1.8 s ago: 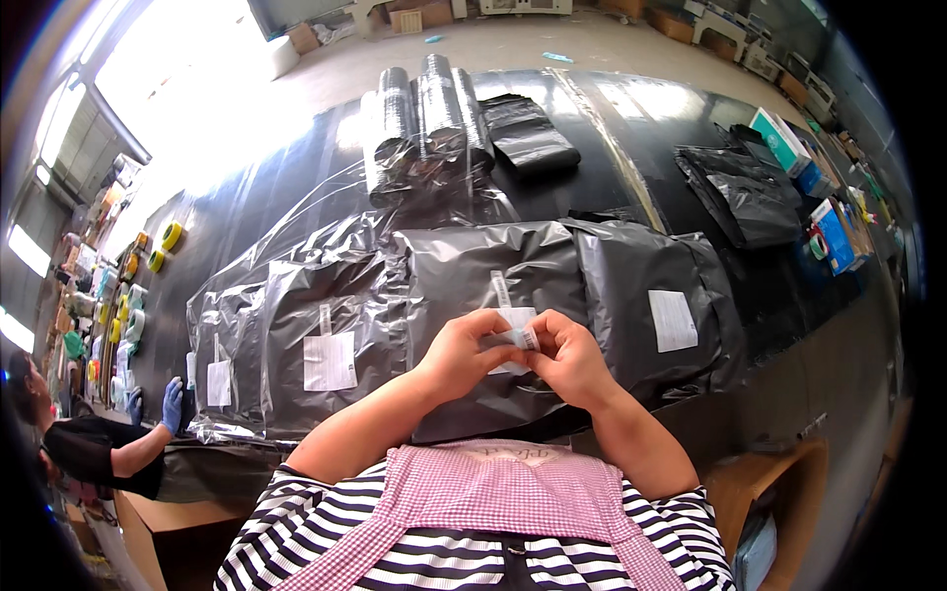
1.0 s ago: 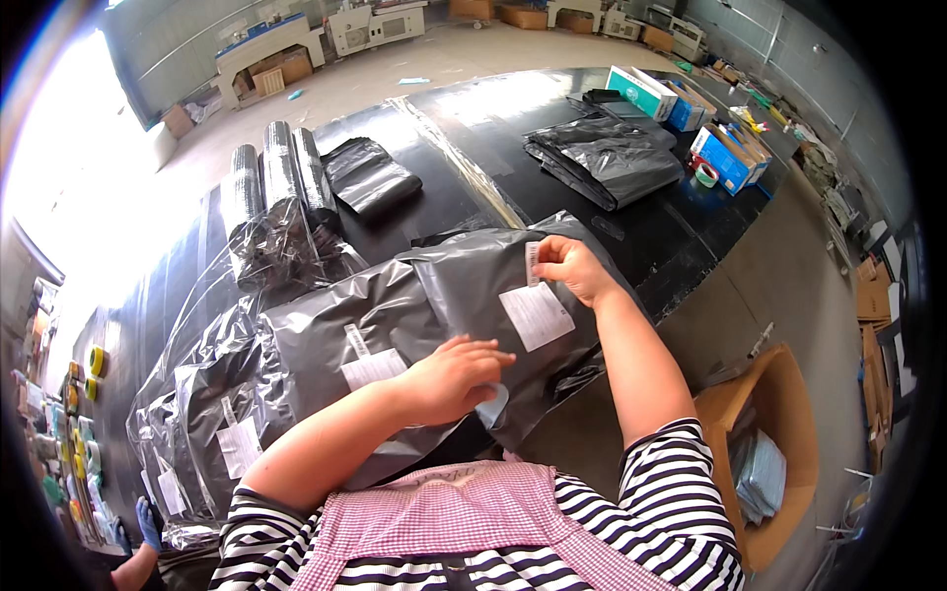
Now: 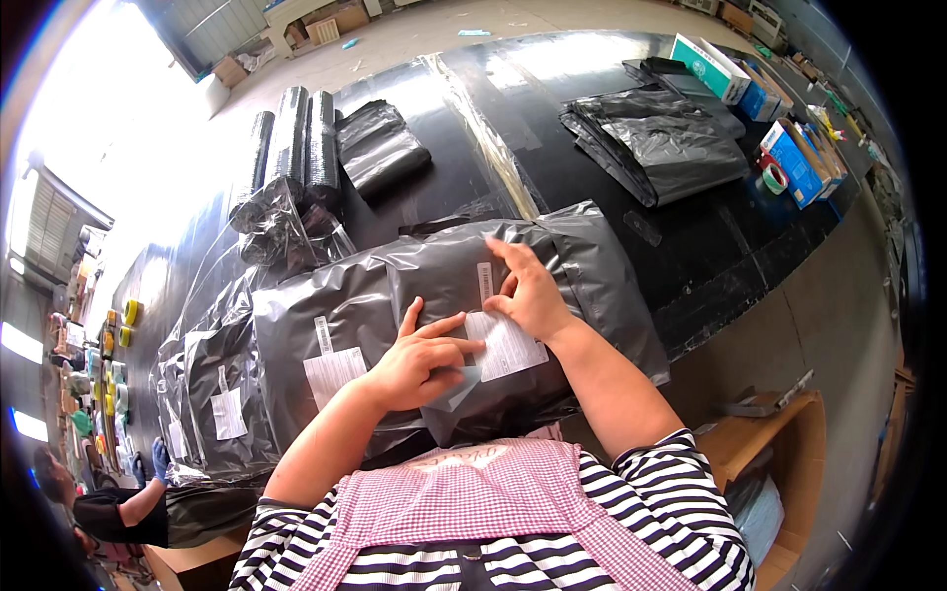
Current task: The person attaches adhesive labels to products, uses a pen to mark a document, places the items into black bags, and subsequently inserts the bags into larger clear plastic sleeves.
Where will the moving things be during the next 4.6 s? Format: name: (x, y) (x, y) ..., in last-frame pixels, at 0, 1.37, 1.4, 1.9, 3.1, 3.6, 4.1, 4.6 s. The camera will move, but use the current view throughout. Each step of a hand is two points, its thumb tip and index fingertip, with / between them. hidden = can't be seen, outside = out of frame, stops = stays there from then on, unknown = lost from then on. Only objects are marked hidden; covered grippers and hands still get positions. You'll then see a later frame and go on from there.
black mailer package with white label: (521, 328) (521, 328) (521, 328) (521, 328) (521, 328) (529, 304) (365, 335) (384, 329)
black mailer package with white label: (329, 362) (329, 362) (329, 362) (329, 362) (329, 362) (329, 362) (338, 400) (350, 438)
small barcode sticker: (485, 282) (485, 282) (485, 282) hidden hidden hidden (306, 306) (254, 329)
left hand: (454, 379)/(448, 372) (428, 361)/(435, 342) (434, 356)/(442, 339) (502, 320)/(501, 261) (351, 351)/(328, 323) (456, 360)/(420, 327) (276, 385)/(269, 368) (300, 372)/(287, 346)
right hand: (489, 299)/(493, 246) (617, 401)/(625, 397) (630, 396)/(640, 393) (476, 325)/(488, 250) unknown

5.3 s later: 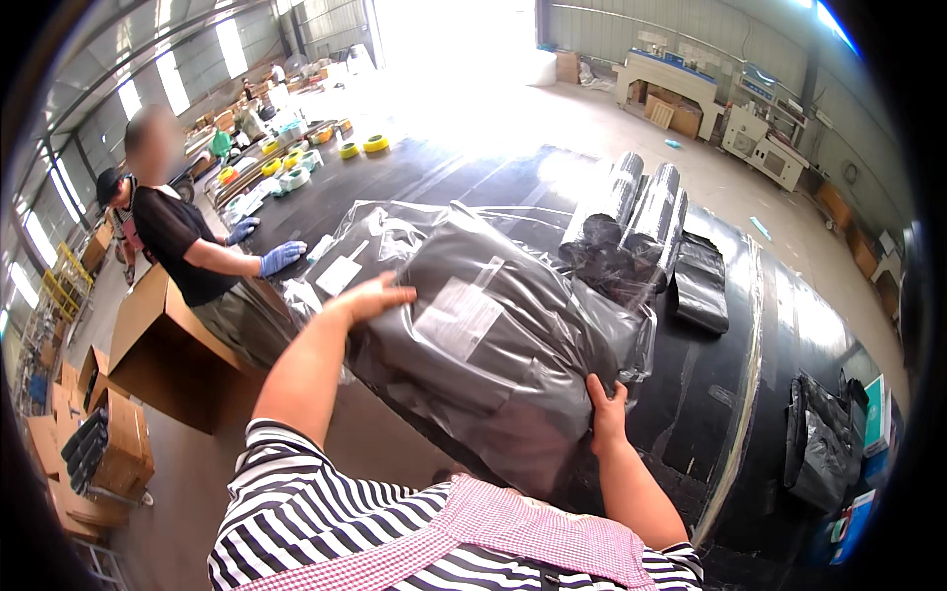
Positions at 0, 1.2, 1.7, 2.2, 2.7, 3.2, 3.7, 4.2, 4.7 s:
black mailer package with white label: (485, 343) (406, 226) (394, 257) stops
small barcode sticker: (487, 275) (433, 180) (358, 195) hidden hidden hidden hidden hidden hidden
left hand: (409, 292)/(393, 275) (291, 215)/(326, 182) (299, 208)/(303, 193) (387, 288)/(415, 279) (386, 283)/(411, 285) (391, 272)/(404, 284) stops
right hand: (595, 376)/(614, 375) (528, 290)/(485, 289) (474, 245)/(513, 233) (335, 197)/(325, 186) (343, 207)/(339, 193) (348, 201)/(343, 190) stops

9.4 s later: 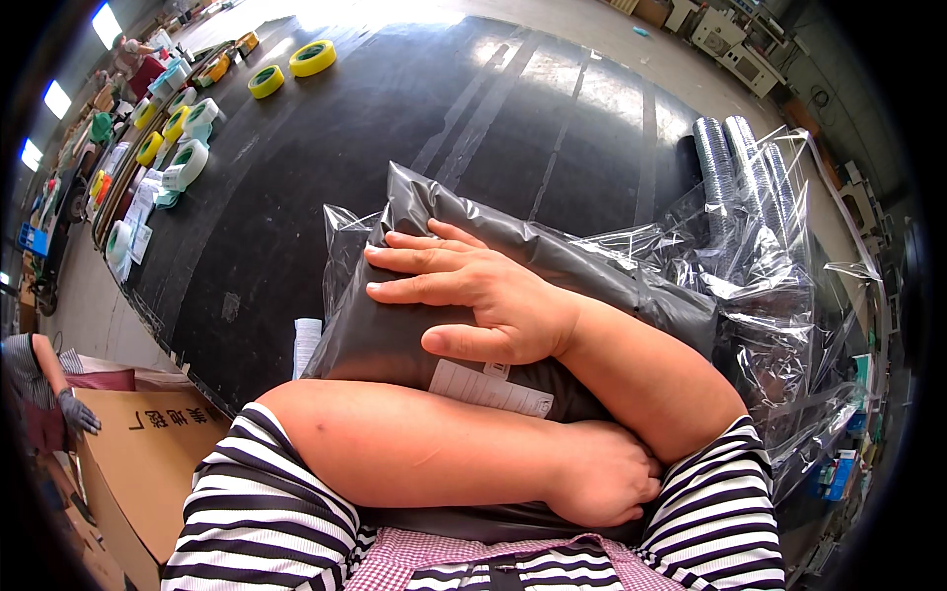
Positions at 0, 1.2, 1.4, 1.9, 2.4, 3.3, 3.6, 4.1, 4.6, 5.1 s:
black mailer package with white label: (511, 377) (511, 377) (511, 377) (511, 377) (511, 377) (511, 377) (511, 377) (557, 395) (491, 354) (654, 387)
small white label roll: (306, 344) (306, 344) (306, 344) (306, 321) (250, 341) (185, 153) (186, 161) (164, 167) (164, 167) hidden
small barcode sticker: hidden (496, 345) (496, 345) (496, 345) (496, 345) hidden hidden hidden (497, 331) (778, 535)
left hand: (633, 513)/(631, 495) (636, 502)/(636, 479) (623, 497)/(630, 467) (315, 325)/(294, 314) (265, 346)/(259, 335) (181, 156)/(182, 146) (194, 168)/(185, 150) (317, 355)/(337, 348) (323, 327)/(357, 348) (572, 353)/(574, 349)
right hand: (428, 346)/(377, 295) (538, 162)/(454, 173) (522, 153)/(455, 153) (600, 270)/(594, 244) (595, 285)/(594, 270) (669, 438)/(709, 401) (653, 439)/(688, 400) (734, 399)/(728, 390) (631, 444)/(589, 436) (711, 558)/(686, 540)

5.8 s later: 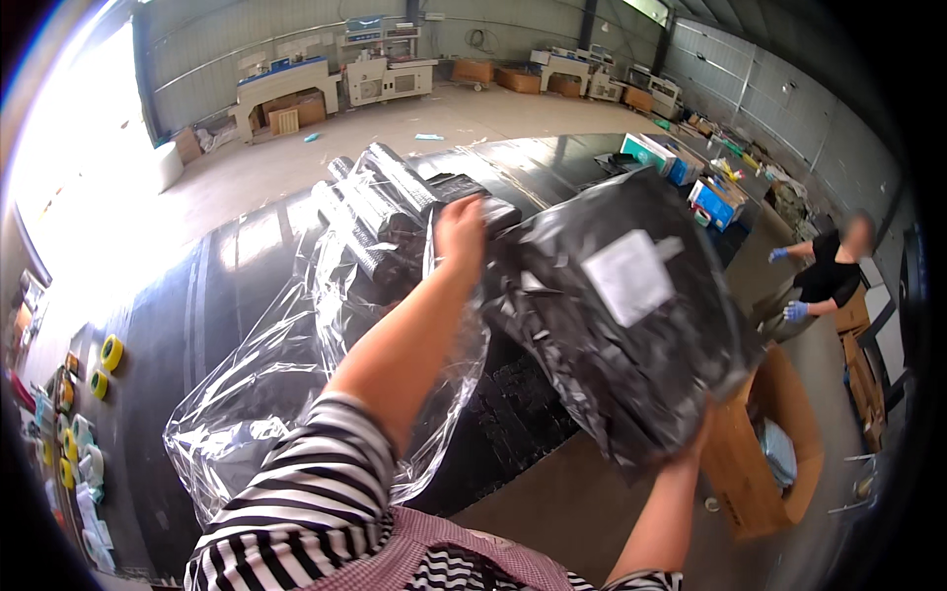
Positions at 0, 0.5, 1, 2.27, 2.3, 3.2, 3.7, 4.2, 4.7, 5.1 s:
black mailer package with white label: (629, 310) (604, 288) (601, 285) (411, 459) (401, 466) (316, 465) (306, 442) (263, 402) (263, 368) (262, 351)
large clear plastic sleeve: (326, 377) (319, 377) (249, 365) (206, 385) (203, 389) (138, 418) (198, 405) (184, 414) (187, 406) (166, 402)
small barcode sticker: (666, 248) hidden hidden (383, 467) (370, 487) hidden hidden hidden hidden hidden
left hand: (483, 199)/(479, 201) (341, 493)/(360, 487) (293, 445)/(279, 414) (241, 373)/(257, 386) (226, 363)/(241, 379) (232, 414)/(226, 412) (207, 465)/(178, 450) (177, 482)/(181, 490) (225, 517)/(221, 518) (273, 550)/(264, 543)
right hand: (708, 390)/(683, 372) (673, 352)/(647, 350) (670, 279)/(691, 269) (498, 482)/(461, 440) (479, 493)/(438, 459) (345, 437)/(332, 421) (366, 423)/(351, 431) (315, 407)/(302, 409) (265, 418)/(270, 412) (262, 394)/(266, 395)

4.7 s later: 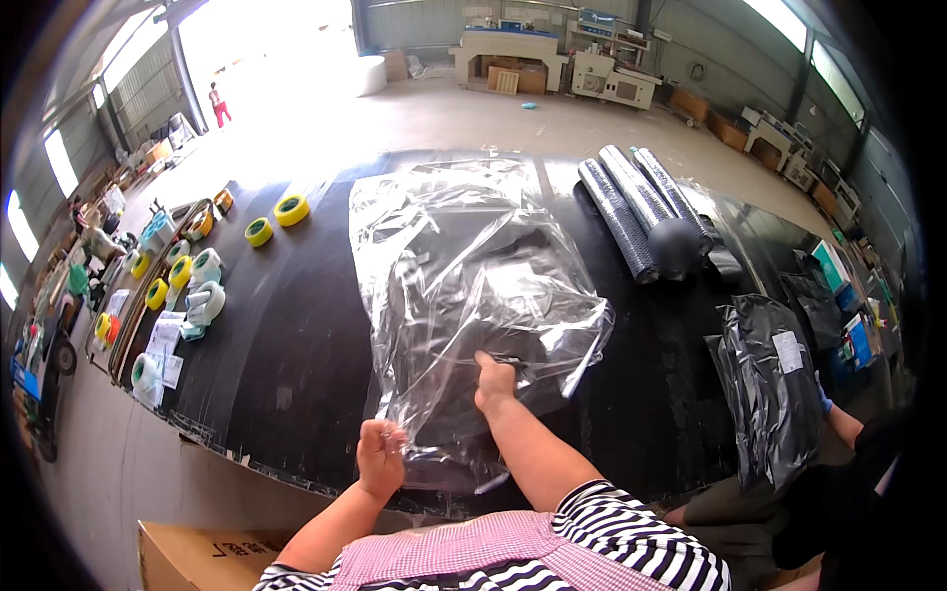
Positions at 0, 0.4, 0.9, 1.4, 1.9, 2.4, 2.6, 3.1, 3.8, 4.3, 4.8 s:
black mailer package with white label: (496, 303) (494, 286) (483, 272) (491, 285) (459, 272) stops
black mailer package with white label: (772, 381) (772, 381) (772, 381) (772, 381) (772, 381) (727, 395) (728, 401) (762, 355) (530, 444) (497, 382) (462, 375)
large clear plastic sleeve: (466, 310) (458, 299) (483, 300) (503, 314) (505, 364) (546, 360) (585, 364) (514, 377) (428, 368) (434, 341) (422, 383)
left hand: (395, 433)/(389, 433) (439, 488)/(444, 479) (513, 502)/(528, 496) (489, 474)/(492, 457) (395, 460)/(378, 439) (485, 479)/(472, 431) (463, 492)/(484, 480) (475, 428)/(472, 422) (385, 439)/(385, 391) (350, 403)/(345, 399) (292, 463)/(297, 464)
right hand: (477, 351)/(481, 347) (476, 325)/(475, 328) (464, 291)/(461, 293) (466, 288)/(467, 290) (616, 527)/(580, 523) (786, 396)/(788, 403) (794, 400)/(788, 409) (832, 433)/(847, 374) (630, 425)/(602, 407) (580, 372)/(550, 372) (537, 390)/(517, 377)

